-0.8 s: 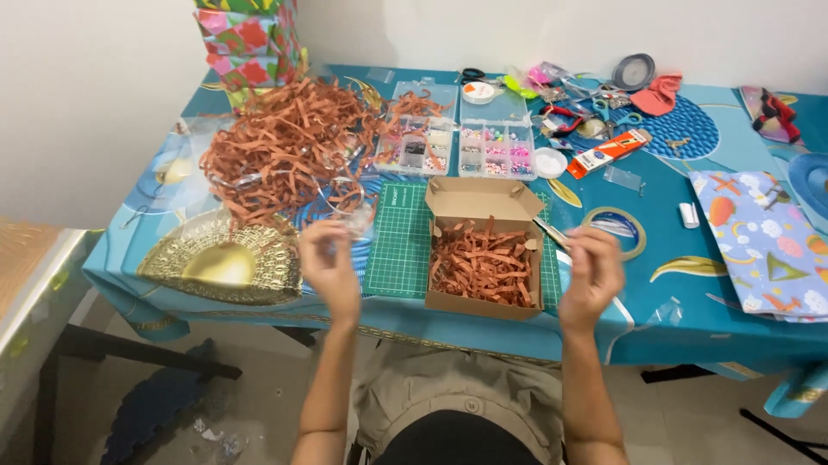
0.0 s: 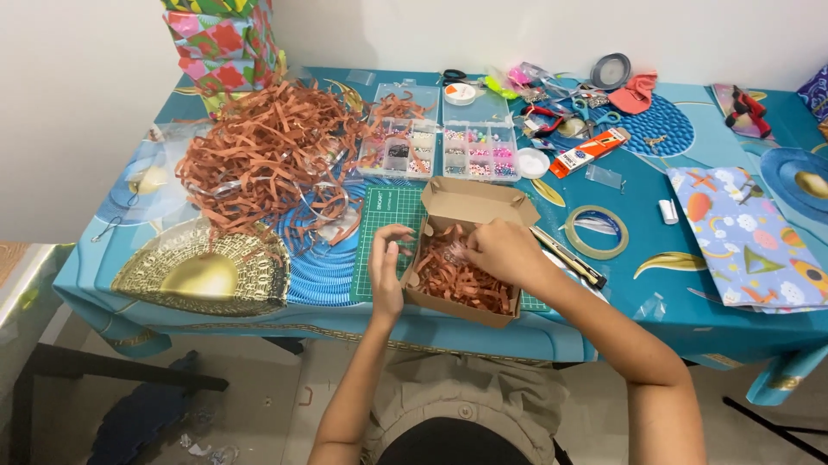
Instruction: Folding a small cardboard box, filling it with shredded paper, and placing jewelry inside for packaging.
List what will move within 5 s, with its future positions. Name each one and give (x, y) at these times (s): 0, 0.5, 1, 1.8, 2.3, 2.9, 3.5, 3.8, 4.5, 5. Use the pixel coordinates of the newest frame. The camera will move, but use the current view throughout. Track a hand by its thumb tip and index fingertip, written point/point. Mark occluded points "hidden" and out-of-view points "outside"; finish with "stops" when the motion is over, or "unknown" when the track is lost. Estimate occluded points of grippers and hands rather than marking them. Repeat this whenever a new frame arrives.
clear bag with bright pink jewelry: hidden hidden hidden hidden hidden hidden (410, 165) (469, 261) (479, 258) (479, 258)
clear bag with small white charm: hidden hidden hidden hidden hidden hidden hidden hidden (439, 218) (477, 288)
left hand: (389, 240)/(408, 234) (402, 245)/(430, 260) (402, 246)/(427, 259) (317, 180)/(321, 148) (297, 182)/(303, 184) (304, 182)/(300, 179) (300, 178)/(293, 178) (287, 153)/(276, 157) (436, 210)/(439, 220) (435, 301)/(441, 296)
right hand: (467, 252)/(474, 257) (473, 240)/(467, 248) (462, 256)/(459, 249) (457, 259)/(454, 258) (356, 186)/(356, 188) (355, 155)/(355, 165) (424, 146)/(424, 163) (483, 247)/(480, 258) (450, 205)/(444, 195) (481, 277)/(477, 265)

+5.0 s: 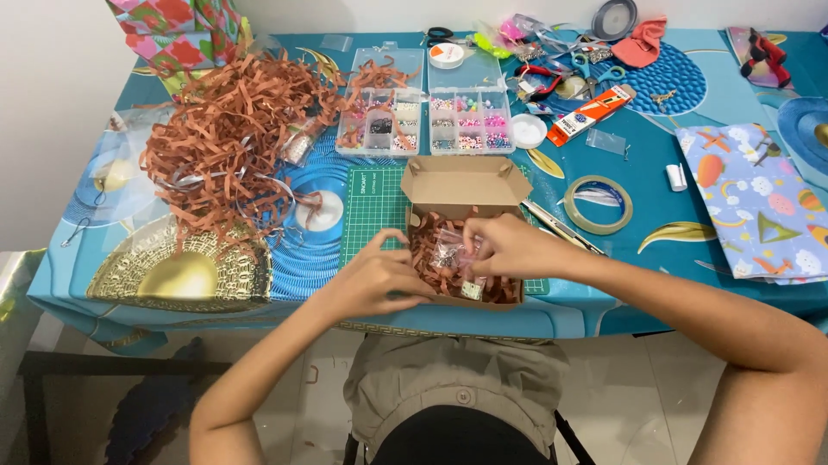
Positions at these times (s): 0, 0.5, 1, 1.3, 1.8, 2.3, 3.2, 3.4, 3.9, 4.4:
clear bag with bright pink jewelry: (476, 251) (476, 251) (479, 266) (474, 265) (471, 268) (464, 265) stops
bundle of small zip bags: (296, 146) (296, 146) (296, 146) (296, 146) (296, 146) (303, 136) (317, 117) (329, 128) (336, 130) (345, 137)
left hand: (428, 302)/(433, 297) (439, 306)/(439, 300) (442, 268)/(427, 275) (445, 249)/(432, 246) (406, 235)/(412, 215) (280, 124)/(264, 132) (323, 140)/(297, 109) (336, 146)/(315, 116) (340, 148)/(318, 116) (347, 154)/(329, 127)
right hand: (476, 275)/(471, 260) (488, 284)/(479, 269) (488, 251)/(476, 244) (485, 246)/(474, 245) (480, 266)/(475, 260) (490, 194)/(486, 208) (371, 109)/(372, 115) (372, 125)/(363, 118) (372, 127)/(360, 118) (374, 134)/(367, 121)

